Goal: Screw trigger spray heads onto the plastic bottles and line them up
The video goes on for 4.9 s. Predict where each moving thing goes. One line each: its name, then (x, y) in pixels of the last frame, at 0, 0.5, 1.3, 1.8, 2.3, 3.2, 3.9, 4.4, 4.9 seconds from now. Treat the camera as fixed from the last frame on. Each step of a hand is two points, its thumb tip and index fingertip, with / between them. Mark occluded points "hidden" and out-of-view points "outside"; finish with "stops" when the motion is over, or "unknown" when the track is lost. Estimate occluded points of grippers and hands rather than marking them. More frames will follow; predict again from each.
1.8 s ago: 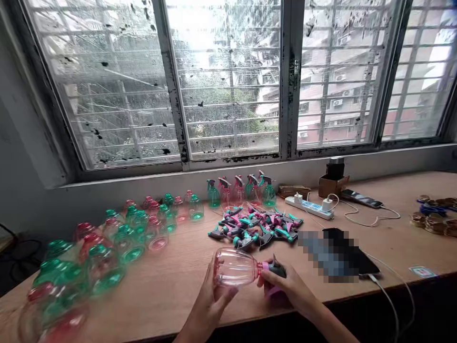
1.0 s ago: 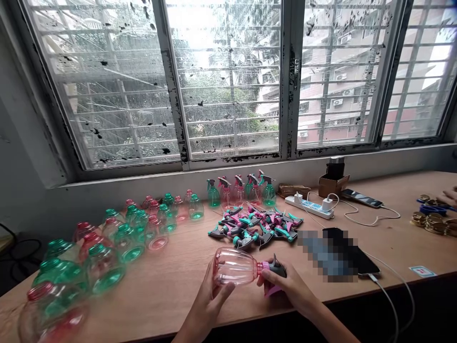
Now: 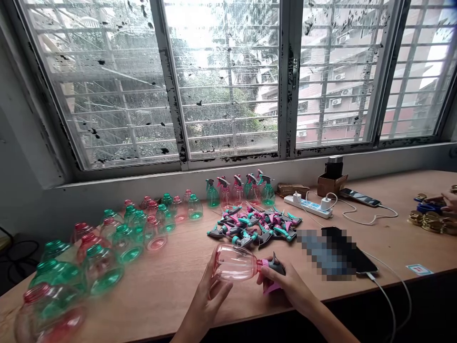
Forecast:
left hand: (229, 281)/(217, 249) (230, 279)/(221, 250) (230, 280)/(222, 251) (229, 282)/(219, 252) (226, 276)/(221, 250) (229, 280)/(222, 251) (227, 276)/(223, 256) (225, 275)/(222, 257) (226, 275)/(223, 262)

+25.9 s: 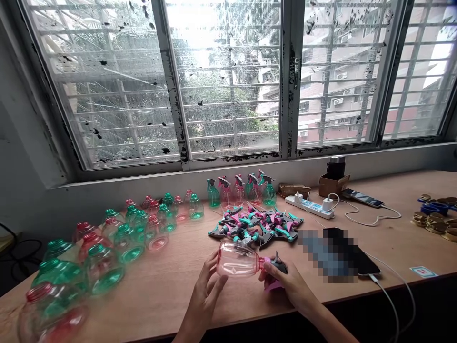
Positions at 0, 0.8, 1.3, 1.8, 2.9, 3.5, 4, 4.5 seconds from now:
left hand: (224, 275)/(224, 259) (229, 277)/(226, 267) (228, 277)/(225, 265) (231, 281)/(225, 261) (230, 279)/(226, 267) (226, 275)/(225, 269) (221, 272)/(223, 263) (223, 272)/(225, 264)

